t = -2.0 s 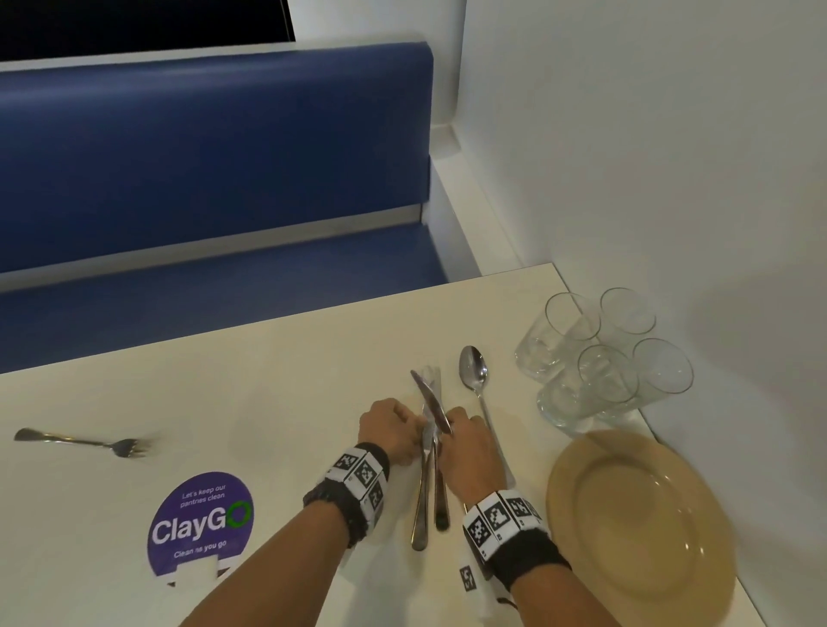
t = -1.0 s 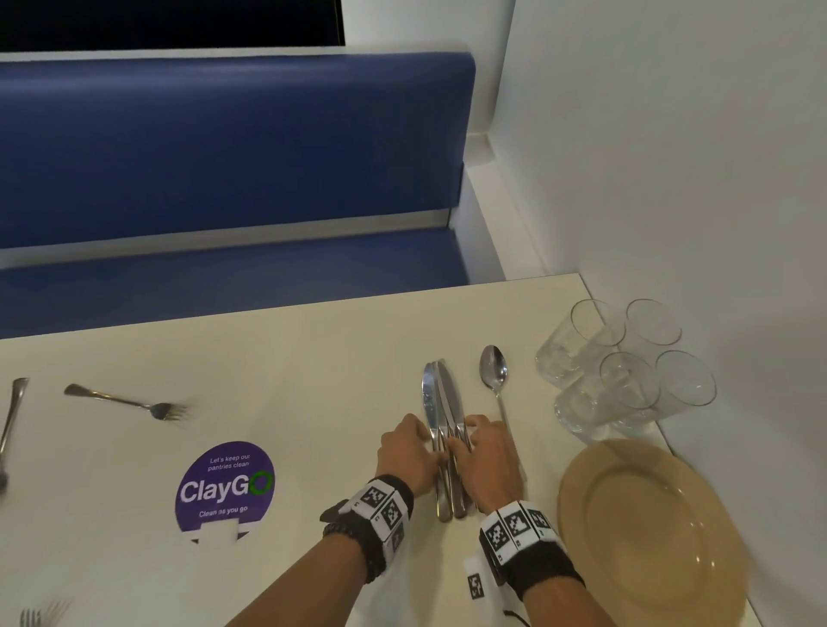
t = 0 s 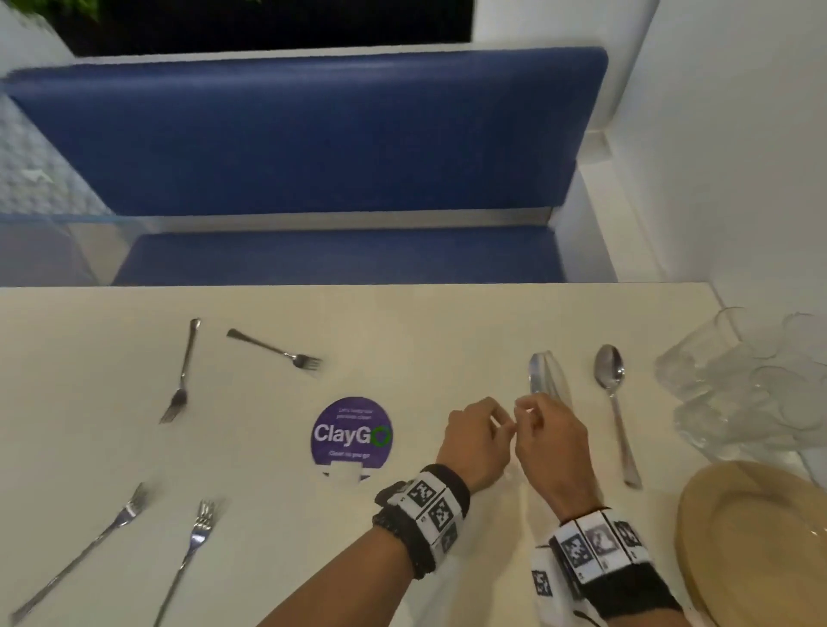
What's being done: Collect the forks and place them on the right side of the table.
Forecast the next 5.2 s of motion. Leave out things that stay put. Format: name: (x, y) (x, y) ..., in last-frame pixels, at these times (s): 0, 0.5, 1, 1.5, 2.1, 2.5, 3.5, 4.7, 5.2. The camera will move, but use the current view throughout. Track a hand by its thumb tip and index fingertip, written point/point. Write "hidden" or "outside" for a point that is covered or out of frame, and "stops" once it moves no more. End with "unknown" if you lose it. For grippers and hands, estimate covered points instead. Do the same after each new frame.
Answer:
metal fork: (275, 350) (275, 350) (275, 350) (275, 350) (275, 350) (264, 355) (91, 494) (10, 495) (57, 494)
metal fork: (185, 370) (185, 370) (185, 370) (185, 370) (185, 370) (185, 370) (185, 370) (188, 373) (151, 448)
metal fork: (84, 553) (84, 553) (95, 540) (60, 519) (35, 513) (11, 518) outside outside (48, 495)
metal fork: (185, 561) (185, 561) (178, 571) (94, 533) (47, 503) (23, 516) (10, 509) (9, 496) (56, 494)
left hand: (509, 423)/(507, 432) (146, 527)/(120, 565) (98, 542)/(94, 538) (70, 508)/(86, 498) (45, 502)/(55, 494) (18, 504)/(31, 499) outside/(48, 516) (6, 481)/(38, 481) (58, 475)/(86, 479)
right hand: (523, 410)/(515, 407) (228, 570)/(245, 583) (179, 549)/(176, 564) (92, 514)/(90, 541) (61, 461)/(81, 479) (265, 359)/(272, 358) (89, 496)/(70, 499) (217, 365)/(191, 361) (157, 457)/(162, 465)

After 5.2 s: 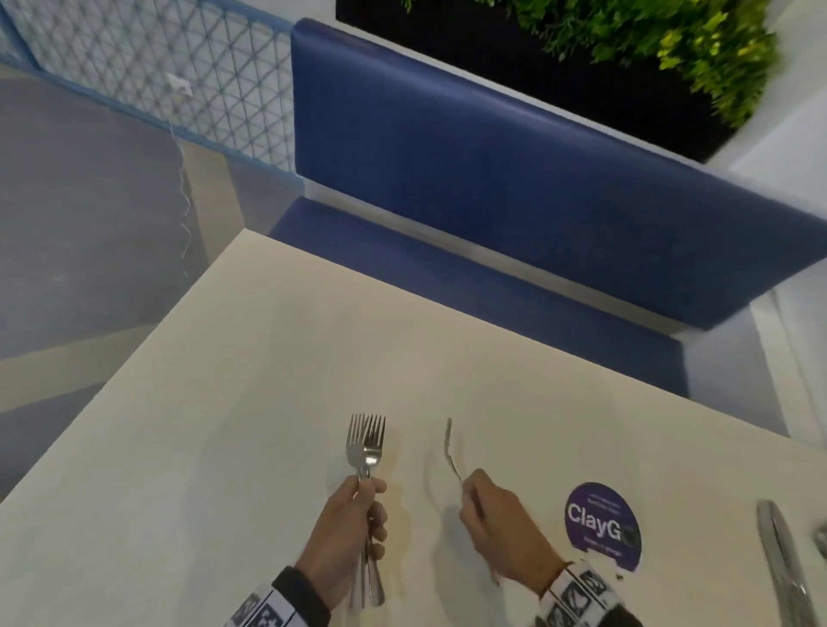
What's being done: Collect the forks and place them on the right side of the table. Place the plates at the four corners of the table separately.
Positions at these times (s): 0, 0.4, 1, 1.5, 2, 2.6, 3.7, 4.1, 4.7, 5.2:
metal fork: (366, 504) (496, 542) outside (749, 560) (741, 540) (743, 541) (743, 552) stops
metal fork: (467, 489) (495, 542) outside (746, 559) (739, 539) (742, 540) (746, 554) stops
metal fork: (360, 504) (489, 539) outside (741, 556) (732, 536) (734, 537) (734, 550) stops
metal fork: (363, 504) (493, 541) outside (746, 559) (737, 538) (739, 539) (738, 552) stops
left hand: (366, 483)/(386, 495) (497, 521)/(517, 550) outside (740, 553)/(708, 543) (739, 549)/(703, 520) (749, 561)/(706, 520) outside outside outside (461, 616)/outside
right hand: (461, 497)/(470, 509) (507, 554)/(501, 528) outside (760, 606)/(758, 590) (733, 583)/(753, 558) (734, 582)/(756, 561) outside outside outside outside

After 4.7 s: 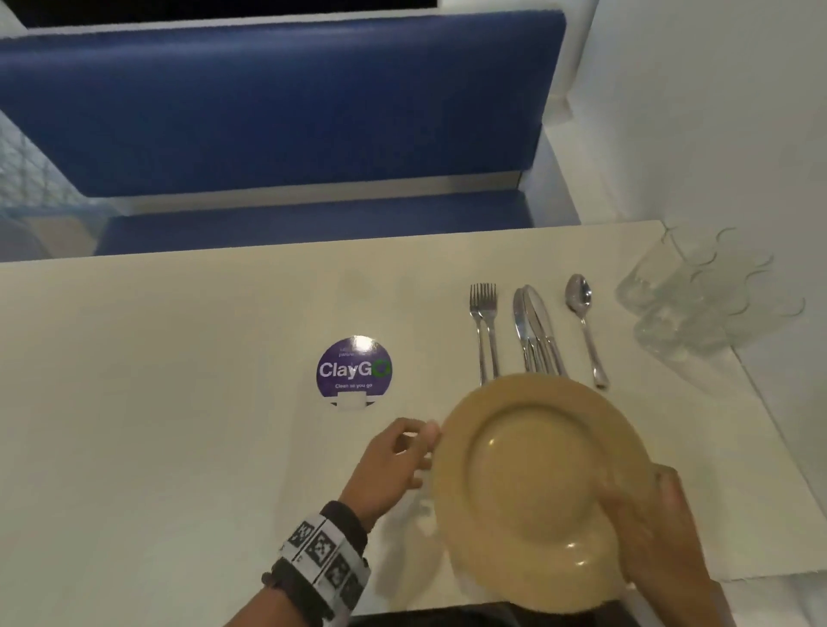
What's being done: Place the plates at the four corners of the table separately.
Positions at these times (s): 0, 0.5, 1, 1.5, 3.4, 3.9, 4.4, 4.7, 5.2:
tan plate: (543, 491) (288, 502) (350, 495) (347, 490) (261, 501) (299, 499) (322, 477) stops
tan plate: hidden (246, 528) (79, 499) (140, 473) (46, 507) stops
tan plate: hidden hidden hidden hidden outside outside outside (7, 438) (143, 338)
left hand: (433, 418)/(439, 442) (143, 479)/(193, 494) outside outside/(46, 495) outside unknown
right hand: (608, 472)/(637, 460) (337, 467)/(346, 431) (374, 482)/(424, 458) (361, 488)/(410, 444) (87, 517)/(132, 438) (256, 509)/(336, 475) (172, 457)/(221, 441) (48, 409)/(69, 400) (179, 343)/(205, 339)

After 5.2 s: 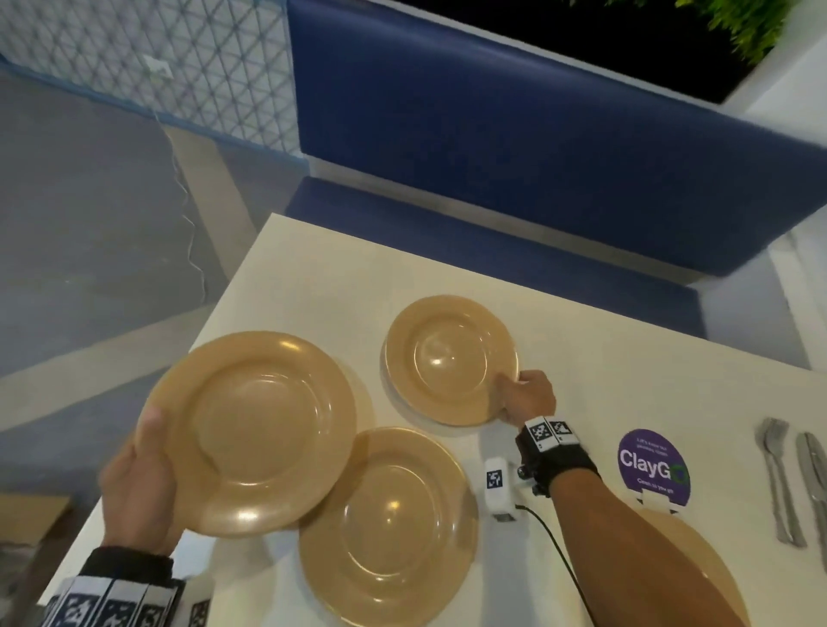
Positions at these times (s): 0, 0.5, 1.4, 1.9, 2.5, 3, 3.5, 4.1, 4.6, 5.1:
tan plate: (691, 562) (691, 562) (691, 562) (691, 562) (691, 562) (691, 562) (670, 621) (666, 608) stops
tan plate: (388, 526) (388, 526) (388, 526) (388, 526) (388, 526) (388, 526) (388, 526) (394, 522) (390, 538) (389, 545)
tan plate: (451, 359) (440, 324) stops
tan plate: (248, 432) (233, 436) (486, 446) (652, 399) stops
left hand: (158, 405)/(186, 415) (139, 411)/(174, 419) (431, 384)/(443, 406) (584, 418)/(569, 428) (600, 403)/(580, 372) (606, 442)/(584, 436) (605, 600)/(576, 601) (449, 577)/(410, 505) outside/(410, 534) outside/(430, 537)
right hand: (492, 380)/(507, 380) (466, 351)/(484, 356) (549, 427)/(541, 424) (708, 415)/(707, 424) (696, 412)/(695, 397) (732, 482)/(728, 477) (737, 623)/outside (615, 563)/(606, 535) (464, 558)/(462, 530) (656, 606)/(663, 588)

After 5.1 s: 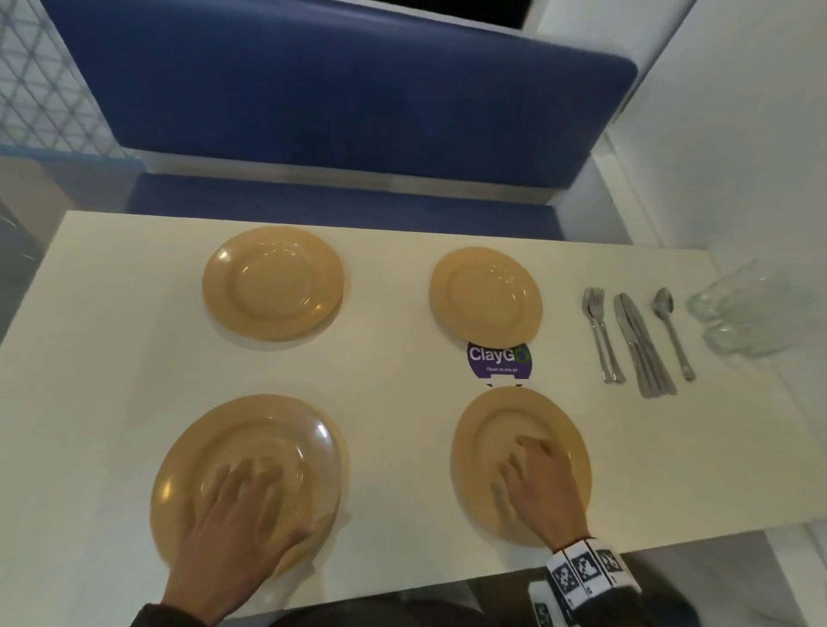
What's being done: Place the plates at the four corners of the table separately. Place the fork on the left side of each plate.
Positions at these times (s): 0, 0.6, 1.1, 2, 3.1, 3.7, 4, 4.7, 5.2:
metal fork: (603, 335) (603, 335) (585, 331) (604, 437) (431, 480) (437, 472) (439, 472) (436, 450) (436, 450)
metal fork: (606, 335) (606, 335) (590, 331) (650, 439) (634, 461) (635, 474) (634, 469) (582, 455) (515, 520)
metal fork: (598, 336) (598, 336) (586, 331) (611, 441) (609, 459) (609, 473) (604, 470) (533, 453) (445, 472)
metal fork: (601, 336) (601, 336) (587, 331) (615, 441) (614, 461) (613, 475) (608, 470) (549, 471) (473, 487)
left hand: (320, 528)/(288, 470) (490, 462)/(483, 477) (592, 429)/(590, 443) (607, 415)/(614, 421) (434, 490)/(436, 488) (446, 474)/(436, 451) (448, 471)/(438, 452) (501, 460)/(502, 460) (391, 469)/(407, 479)
right hand: (499, 460)/(510, 446) (637, 399)/(632, 407) (590, 347)/(596, 342) (596, 421)/(598, 433) (601, 460)/(602, 478) (603, 479)/(602, 497) (597, 473)/(595, 491) (523, 451)/(521, 470) (438, 475)/(440, 495)

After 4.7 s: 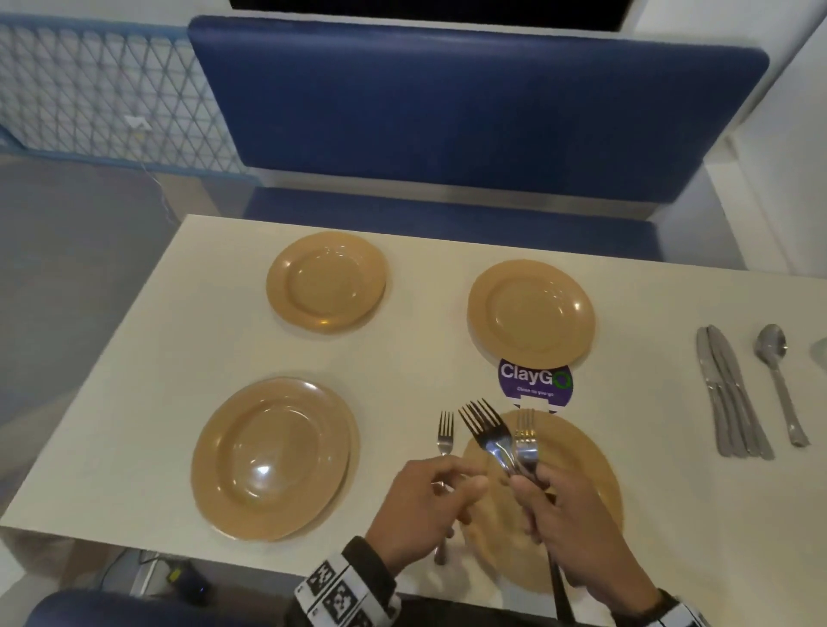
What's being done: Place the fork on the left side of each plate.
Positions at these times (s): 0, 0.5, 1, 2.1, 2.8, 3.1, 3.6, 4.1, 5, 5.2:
metal fork: (523, 481) (375, 490) (162, 453) (184, 449) (184, 449) (194, 422) stops
metal fork: (526, 481) (417, 477) (357, 464) (363, 481) (358, 491) (358, 492) (250, 398) (236, 361) (401, 312) (399, 299)
metal fork: (540, 504) (442, 499) (372, 474) (371, 494) (367, 506) (367, 510) (263, 431) (227, 389) (166, 387) (137, 401)
left hand: (483, 479)/(487, 480) (363, 461)/(378, 475) (176, 437)/(174, 444) (199, 440)/(196, 434) (201, 445)/(191, 436) (193, 445)/(181, 437) (210, 401)/(221, 407) (232, 373)/(270, 388) (182, 372)/(211, 396) (154, 390)/(184, 416)
right hand: (513, 476)/(507, 496) (407, 478)/(408, 498) (356, 470)/(351, 493) (356, 489)/(344, 507) (350, 493)/(342, 511) (352, 495)/(342, 512) (256, 400)/(244, 404) (237, 380)/(220, 388) (414, 311)/(401, 300) (395, 296)/(392, 293)

